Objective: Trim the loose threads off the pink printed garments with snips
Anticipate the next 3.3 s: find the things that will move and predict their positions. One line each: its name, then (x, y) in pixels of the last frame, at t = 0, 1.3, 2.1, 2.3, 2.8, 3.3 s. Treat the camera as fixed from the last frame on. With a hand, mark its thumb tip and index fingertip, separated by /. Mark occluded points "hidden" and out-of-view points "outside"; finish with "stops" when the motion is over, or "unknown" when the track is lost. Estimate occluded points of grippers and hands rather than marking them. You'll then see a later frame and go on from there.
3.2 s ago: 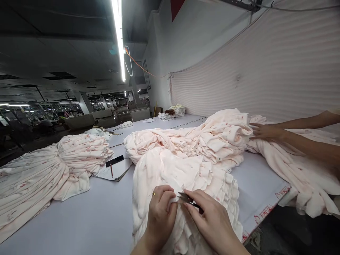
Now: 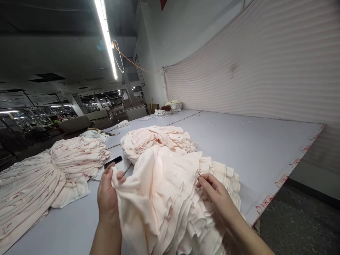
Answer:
black thread snips: (200, 178) (198, 166) (195, 175) (195, 174) (196, 175) (197, 176)
pink printed garment: (173, 181) (174, 160) (172, 163) stops
right hand: (197, 178)/(195, 184) (193, 166)/(191, 166) (188, 175)/(185, 174) (188, 175)/(184, 173) (189, 176)/(185, 176) (190, 177)/(187, 178)

